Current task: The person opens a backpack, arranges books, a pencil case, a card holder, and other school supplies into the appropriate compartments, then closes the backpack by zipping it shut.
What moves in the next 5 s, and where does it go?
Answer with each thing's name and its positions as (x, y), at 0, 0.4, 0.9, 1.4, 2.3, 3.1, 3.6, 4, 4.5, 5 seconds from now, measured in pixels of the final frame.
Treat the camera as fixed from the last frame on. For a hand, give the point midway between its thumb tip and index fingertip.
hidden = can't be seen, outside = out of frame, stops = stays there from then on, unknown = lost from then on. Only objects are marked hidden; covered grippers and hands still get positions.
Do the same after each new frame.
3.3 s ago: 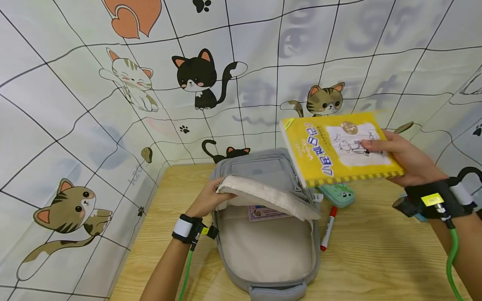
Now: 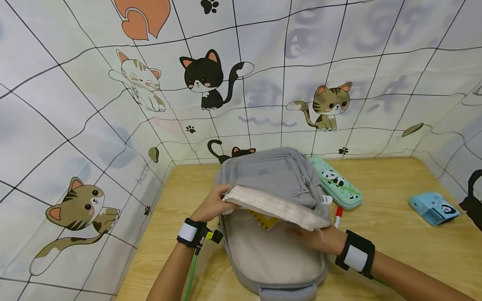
left hand: (246, 199) (252, 227) (245, 226) (218, 213) (223, 224) (224, 236) (227, 253) (227, 264) (233, 278) (230, 273)
right hand: (286, 224) (303, 276) (261, 192) (227, 190) (219, 207) (219, 205) (219, 204) (220, 204) (218, 204) (220, 227)

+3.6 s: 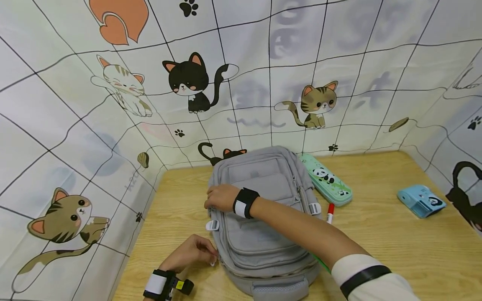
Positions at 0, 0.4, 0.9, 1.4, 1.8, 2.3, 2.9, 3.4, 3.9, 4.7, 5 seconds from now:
left hand: (219, 257) (220, 267) (225, 281) (223, 277) (217, 267) (223, 244) (224, 245) (224, 245) (224, 245) (229, 168) (242, 170)
right hand: (210, 207) (211, 207) (210, 207) (211, 230) (219, 277) (225, 282) (247, 292) (266, 300) (290, 295) (303, 221) (304, 221)

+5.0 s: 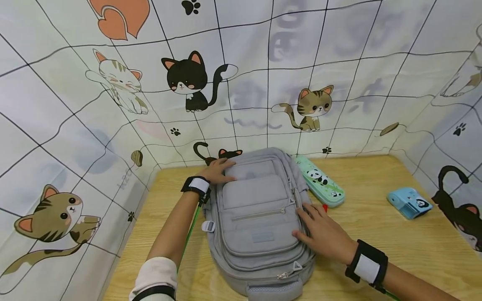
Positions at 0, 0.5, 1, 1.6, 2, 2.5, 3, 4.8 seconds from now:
left hand: (238, 170) (225, 181) (213, 191) (233, 169) (220, 178) (206, 194) (243, 175) (306, 184)
right hand: (299, 221) (296, 213) (290, 199) (305, 224) (303, 213) (293, 200) (308, 188) (314, 198)

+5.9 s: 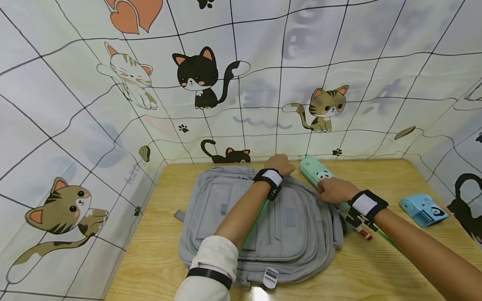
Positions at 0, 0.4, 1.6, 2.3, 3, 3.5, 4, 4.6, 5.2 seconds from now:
left hand: (288, 170) (281, 167) (261, 166) (245, 170) (242, 172) (238, 171) (243, 171) stops
right hand: (323, 199) (324, 198) (326, 200) (283, 182) (244, 179) (247, 168) (261, 177) (286, 180) (298, 184)

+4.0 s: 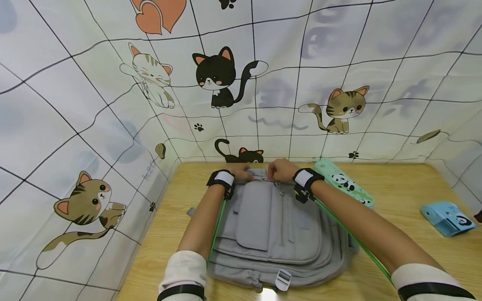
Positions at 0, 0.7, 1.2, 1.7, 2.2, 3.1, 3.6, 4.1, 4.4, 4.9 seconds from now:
gray backpack: (276, 226) (277, 226) (277, 226) (277, 226) (278, 226) (278, 226) (278, 227) (280, 227) (285, 229) (287, 231)
left hand: (256, 171) (256, 172) (257, 172) (257, 173) (257, 174) (255, 171) (237, 201) (246, 195) (259, 188) (249, 194)
right hand: (275, 178) (301, 181) (313, 185) (328, 194) (341, 212) (335, 215) (301, 181) (320, 196) (336, 215) (316, 183)

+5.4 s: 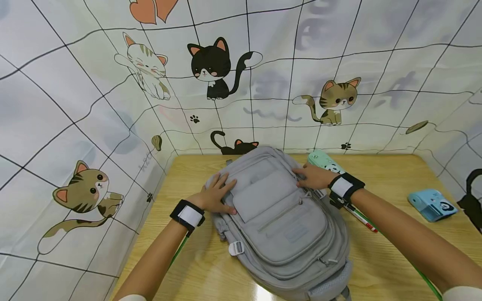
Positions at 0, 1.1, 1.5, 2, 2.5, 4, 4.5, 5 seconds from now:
left hand: (239, 195) (300, 255) (303, 275) (290, 272) (277, 258) (255, 250) (243, 237) (235, 216)
right hand: (298, 177) (313, 230) (311, 258) (311, 256) (309, 253) (295, 259) (298, 257) (300, 259)

